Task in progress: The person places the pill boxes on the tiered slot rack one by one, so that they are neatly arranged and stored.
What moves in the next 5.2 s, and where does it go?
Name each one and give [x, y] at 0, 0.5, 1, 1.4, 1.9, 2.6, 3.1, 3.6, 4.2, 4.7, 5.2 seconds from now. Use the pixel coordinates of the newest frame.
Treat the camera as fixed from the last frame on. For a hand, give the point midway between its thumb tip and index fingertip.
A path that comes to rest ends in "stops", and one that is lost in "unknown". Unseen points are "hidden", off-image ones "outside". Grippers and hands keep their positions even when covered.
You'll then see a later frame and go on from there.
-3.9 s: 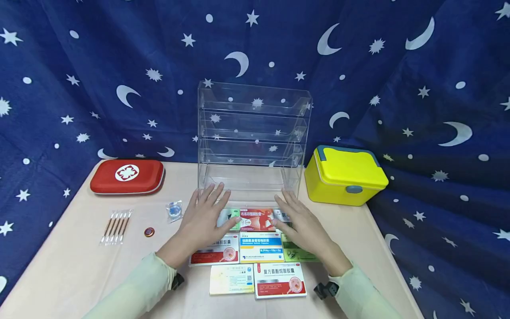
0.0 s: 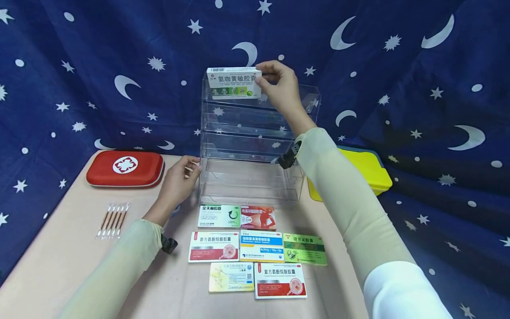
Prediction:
lime green medicine box: [304, 249] [304, 249] [304, 249] [304, 249] [308, 248] [308, 239] [309, 240] [310, 239] [308, 145] [299, 78] [293, 79]
right hand: [261, 71] [260, 75] [298, 120] [334, 220] [328, 240] [327, 233] [330, 236] [334, 234] [338, 137] [328, 66] [320, 62]

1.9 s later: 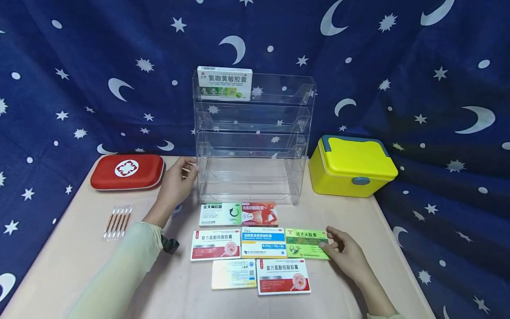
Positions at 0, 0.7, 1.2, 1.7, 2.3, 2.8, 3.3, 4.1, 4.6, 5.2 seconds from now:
lime green medicine box: [308, 244] [308, 235] [309, 236] [310, 234] [301, 139] [287, 70] [282, 71] [283, 81] [284, 84] [284, 85]
right hand: [330, 235] [330, 228] [332, 231] [335, 229] [334, 129] [318, 54] [309, 51] [309, 64] [310, 71] [316, 118]

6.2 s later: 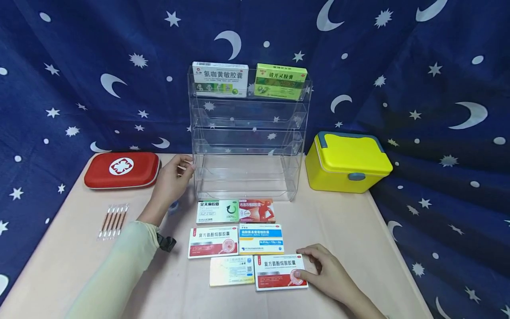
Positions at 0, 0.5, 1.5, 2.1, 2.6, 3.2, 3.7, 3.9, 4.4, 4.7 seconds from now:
white and red medicine box: [280, 272] [282, 272] [283, 273] [276, 240] [245, 133] [225, 96] [222, 107] stops
right hand: [301, 265] [304, 266] [311, 272] [306, 235] [276, 131] [252, 85] [247, 95] [246, 97] [247, 99] [251, 101]

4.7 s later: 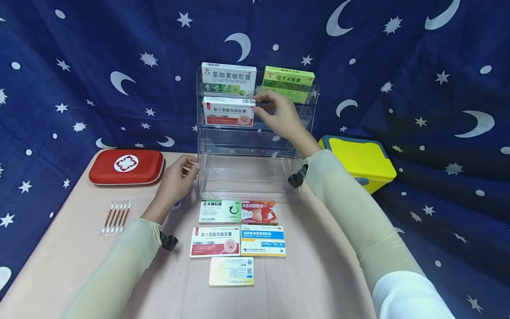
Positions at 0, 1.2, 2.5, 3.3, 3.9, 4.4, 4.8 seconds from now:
white and blue medicine box: [263, 240] [265, 240] [270, 241] [283, 152] [286, 101] [282, 103] [282, 109]
right hand: [258, 103] [283, 238] [294, 241] [312, 151] [314, 90] [309, 91] [308, 97]

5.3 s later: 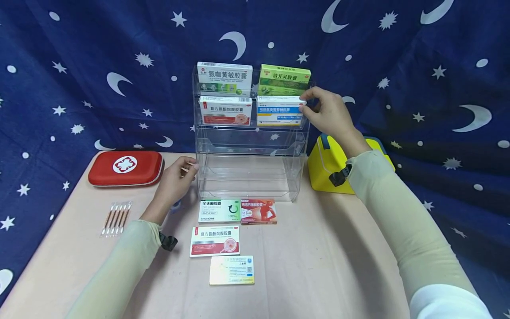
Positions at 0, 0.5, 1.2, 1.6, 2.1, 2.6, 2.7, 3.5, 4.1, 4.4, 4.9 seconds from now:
small white and yellow medicine box: [232, 270] [232, 270] [232, 270] [233, 270] [233, 268] [233, 273] [233, 273] [238, 140] [222, 137] stops
right hand: [307, 101] [302, 122] [256, 259] [253, 267] [253, 264] [254, 272] [254, 273] [260, 136] [240, 127] [241, 131] [244, 135]

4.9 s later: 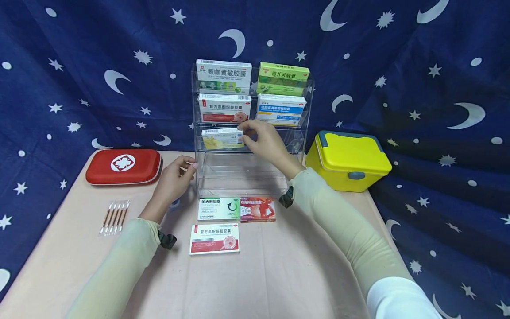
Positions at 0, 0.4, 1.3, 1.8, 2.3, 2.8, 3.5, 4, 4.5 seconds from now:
red medicine box with figure: [258, 209] [258, 209] [259, 215] [259, 215] [264, 211] [265, 217] [278, 126] [271, 134] [273, 135]
right hand: [244, 133] [260, 156] [273, 211] [277, 210] [283, 209] [286, 217] [303, 124] [289, 126] [293, 127]

